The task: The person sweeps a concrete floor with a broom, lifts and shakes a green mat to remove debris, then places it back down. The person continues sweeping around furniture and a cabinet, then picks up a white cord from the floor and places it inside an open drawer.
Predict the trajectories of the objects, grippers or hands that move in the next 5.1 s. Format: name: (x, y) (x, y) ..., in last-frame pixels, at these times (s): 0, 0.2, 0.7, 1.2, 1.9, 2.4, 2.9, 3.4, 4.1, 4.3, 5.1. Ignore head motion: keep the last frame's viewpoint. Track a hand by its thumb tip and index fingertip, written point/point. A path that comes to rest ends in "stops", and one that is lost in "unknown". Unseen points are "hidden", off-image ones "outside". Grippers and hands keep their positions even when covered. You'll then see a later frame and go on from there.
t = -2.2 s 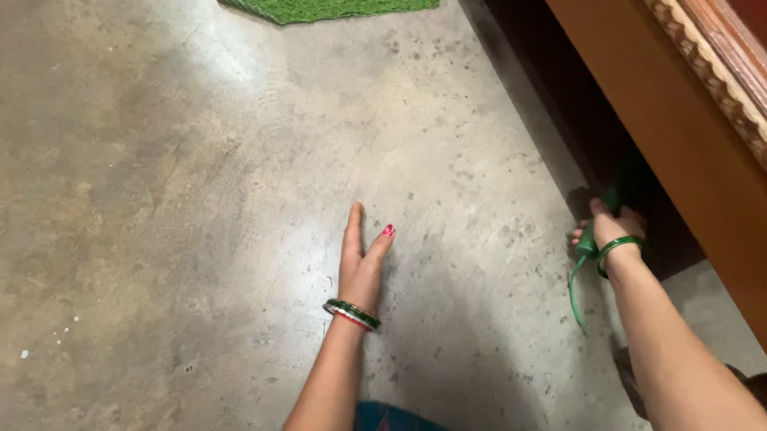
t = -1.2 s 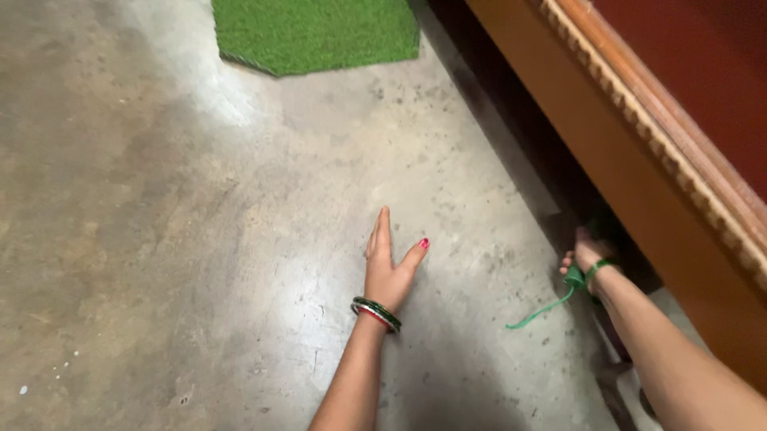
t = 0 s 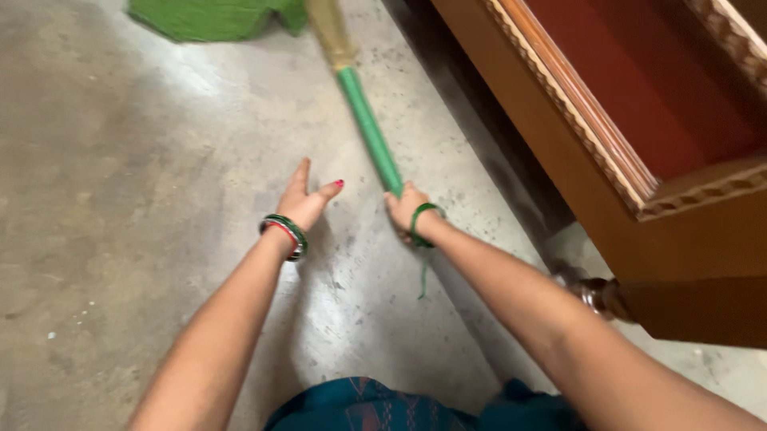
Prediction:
grass broom with green handle: (351, 86) (310, 109) (375, 100) (303, 136) (314, 194) (450, 141) (336, 131) (487, 150) (465, 113) (434, 84) (270, 154)
green artificial grass mat: (216, 12) (174, 15) outside stops
left hand: (339, 185)/(304, 160) (325, 189)/(288, 163) (314, 197)/(278, 171) (303, 196)/(270, 171) (296, 194)/(258, 170) (293, 198)/(258, 174) (293, 203)/(258, 184) (326, 183)/(296, 166) (310, 174)/(276, 162) (302, 171)/(266, 157) (293, 160)/(247, 136)
right hand: (386, 194)/(402, 196) (369, 219)/(388, 215) (375, 233)/(384, 244) (306, 284)/(315, 297) (284, 342)/(291, 347) (366, 234)/(362, 249) (313, 264)/(311, 280) (392, 204)/(379, 215) (407, 178)/(394, 198) (415, 173)/(413, 194) (348, 283)/(356, 296)

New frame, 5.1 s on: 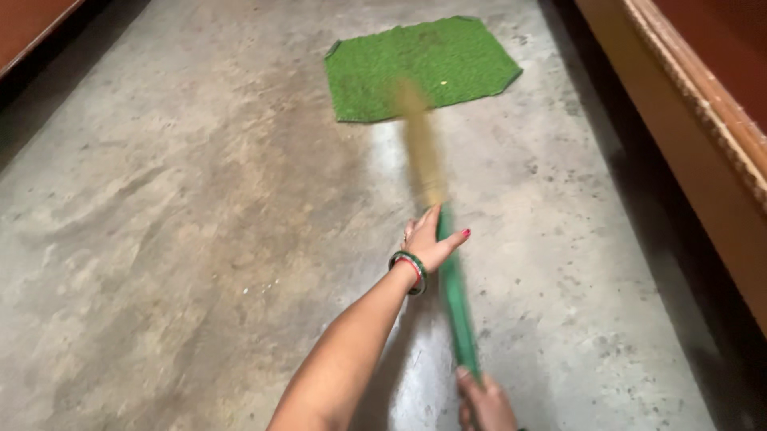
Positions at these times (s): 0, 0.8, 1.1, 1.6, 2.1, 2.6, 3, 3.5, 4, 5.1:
grass broom with green handle: (442, 225) (505, 227) (574, 296) (499, 252) (468, 235) (633, 301) (591, 203) (631, 211) (610, 118) (528, 120)
left hand: (466, 237)/(435, 205) (434, 231)/(401, 201) (453, 247)/(427, 217) (438, 244)/(414, 218) (443, 230)/(424, 209) (451, 230)/(431, 210) (464, 220)/(442, 202) (471, 187)/(448, 181) (502, 158)/(471, 152) (472, 145)/(455, 137)
right hand: (463, 372)/(465, 391) (461, 361)/(454, 381) (460, 353)/(443, 367) (418, 360)/(407, 380) (402, 334)/(392, 353) (526, 322)/(505, 330) (499, 258)/(479, 269) (564, 206)/(543, 215) (557, 178)/(546, 194) (518, 206)/(533, 221)

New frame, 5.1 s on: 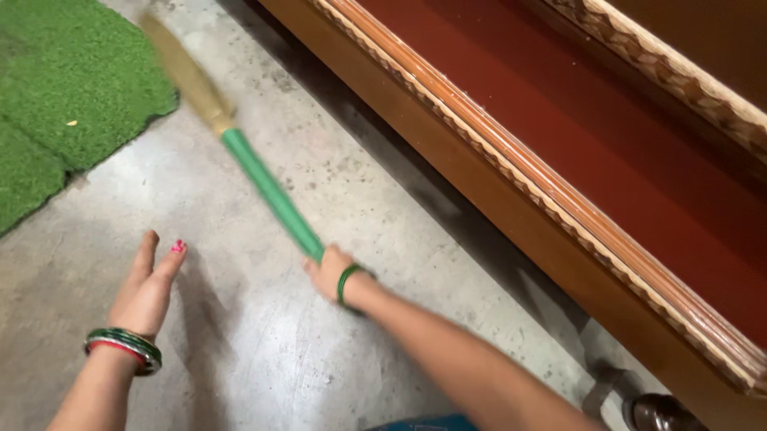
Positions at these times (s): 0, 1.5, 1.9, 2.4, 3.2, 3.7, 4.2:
grass broom with green handle: (238, 146) (142, 289) (211, 160) (233, 116) (167, 182) (165, 185) (146, 190)
green artificial grass mat: (54, 102) outside outside outside outside outside outside
left hand: (181, 246)/(150, 231) (130, 230)/(85, 217) (117, 209)/(77, 193) (92, 236)/(48, 221) (19, 306)/outside outside outside
right hand: (300, 257)/(325, 255) (306, 331)/(327, 313) (351, 241)/(372, 228) (284, 218)/(305, 241) (282, 290)/(309, 290) (266, 298)/(296, 298) (251, 308)/(281, 309)

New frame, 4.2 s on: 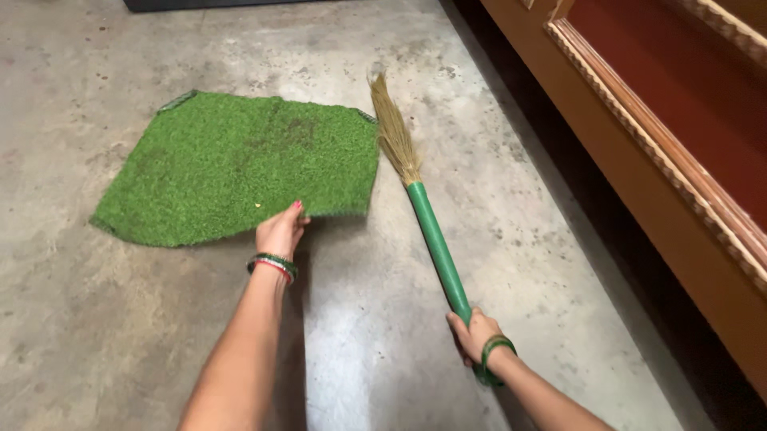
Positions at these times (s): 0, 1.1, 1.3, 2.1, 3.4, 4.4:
grass broom with green handle: (419, 199) (437, 272) stops
green artificial grass mat: (246, 165) (279, 296) (292, 273) (262, 219) (231, 205) (206, 213)
left hand: (297, 204)/(303, 209) (306, 365)/(279, 334) (244, 309)/(232, 297) (92, 220)/(94, 204) (71, 193)/(64, 174) outside
right hand: (450, 315)/(465, 329) (388, 262)/(374, 254) (384, 236)/(370, 227) (378, 162)/(371, 148) (401, 114)/(386, 95) (374, 38)/(335, 15)

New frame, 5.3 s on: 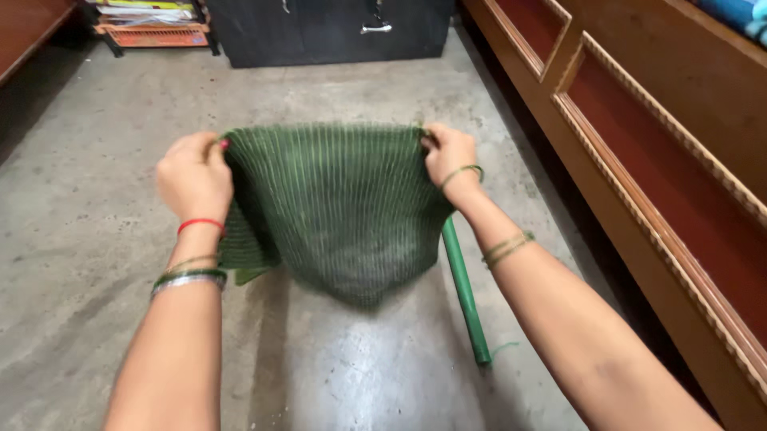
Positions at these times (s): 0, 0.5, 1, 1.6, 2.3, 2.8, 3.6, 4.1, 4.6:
grass broom with green handle: (448, 227) (448, 227) (448, 227) (449, 229) (516, 224) (435, 222) (381, 320) (356, 277) (356, 277)
green artificial grass mat: (336, 210) (340, 202) (374, 232) (411, 274) (431, 274) (420, 296) (426, 239) (478, 279) (530, 242)
left hand: (216, 138)/(216, 135) (221, 140)/(218, 143) (400, 174)/(368, 113) (413, 222)/(401, 214) (417, 223)/(407, 221) (418, 248)/(415, 249) (434, 190)/(427, 185) (530, 248)/(527, 236) (456, 241)/(468, 210)
right hand: (423, 139)/(414, 129) (434, 136)/(430, 126) (394, 137)/(389, 128) (450, 311)/(472, 299) (487, 293)/(488, 307) (463, 317)/(468, 323) (406, 357)/(421, 353) (510, 279)/(501, 264) (580, 242)/(588, 232)

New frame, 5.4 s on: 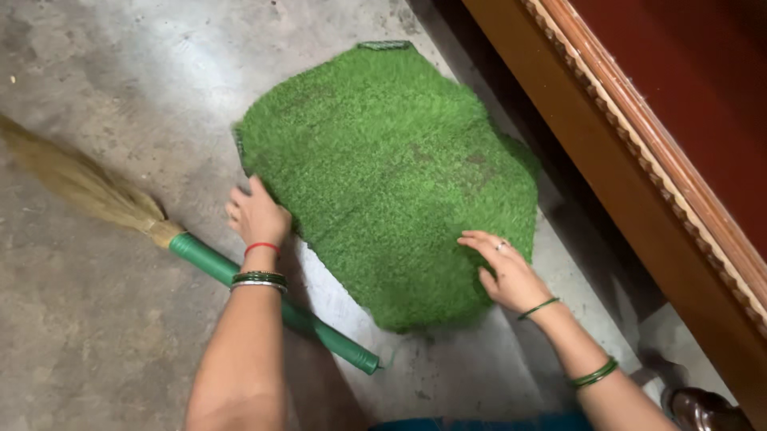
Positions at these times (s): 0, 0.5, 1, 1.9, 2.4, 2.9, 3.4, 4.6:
grass broom with green handle: (192, 250) (192, 250) (192, 250) (192, 250) (192, 250) (123, 262) (159, 293) (194, 153)
green artificial grass mat: (389, 186) (394, 193) (431, 191) (435, 184) (441, 198) stops
left hand: (275, 208)/(256, 177) (313, 190)/(278, 158) (340, 198)/(324, 150) (359, 191)/(323, 156) (346, 194)/(307, 151) (226, 208)/(174, 173) (162, 219)/(103, 197) (179, 181)/(128, 161)
right hand: (483, 269)/(466, 241) (506, 229)/(523, 238) (583, 240)/(595, 231) (444, 269)/(468, 235) (438, 264)/(468, 232) (272, 329)/(281, 304) (271, 353)/(279, 349) (269, 210)/(289, 211)

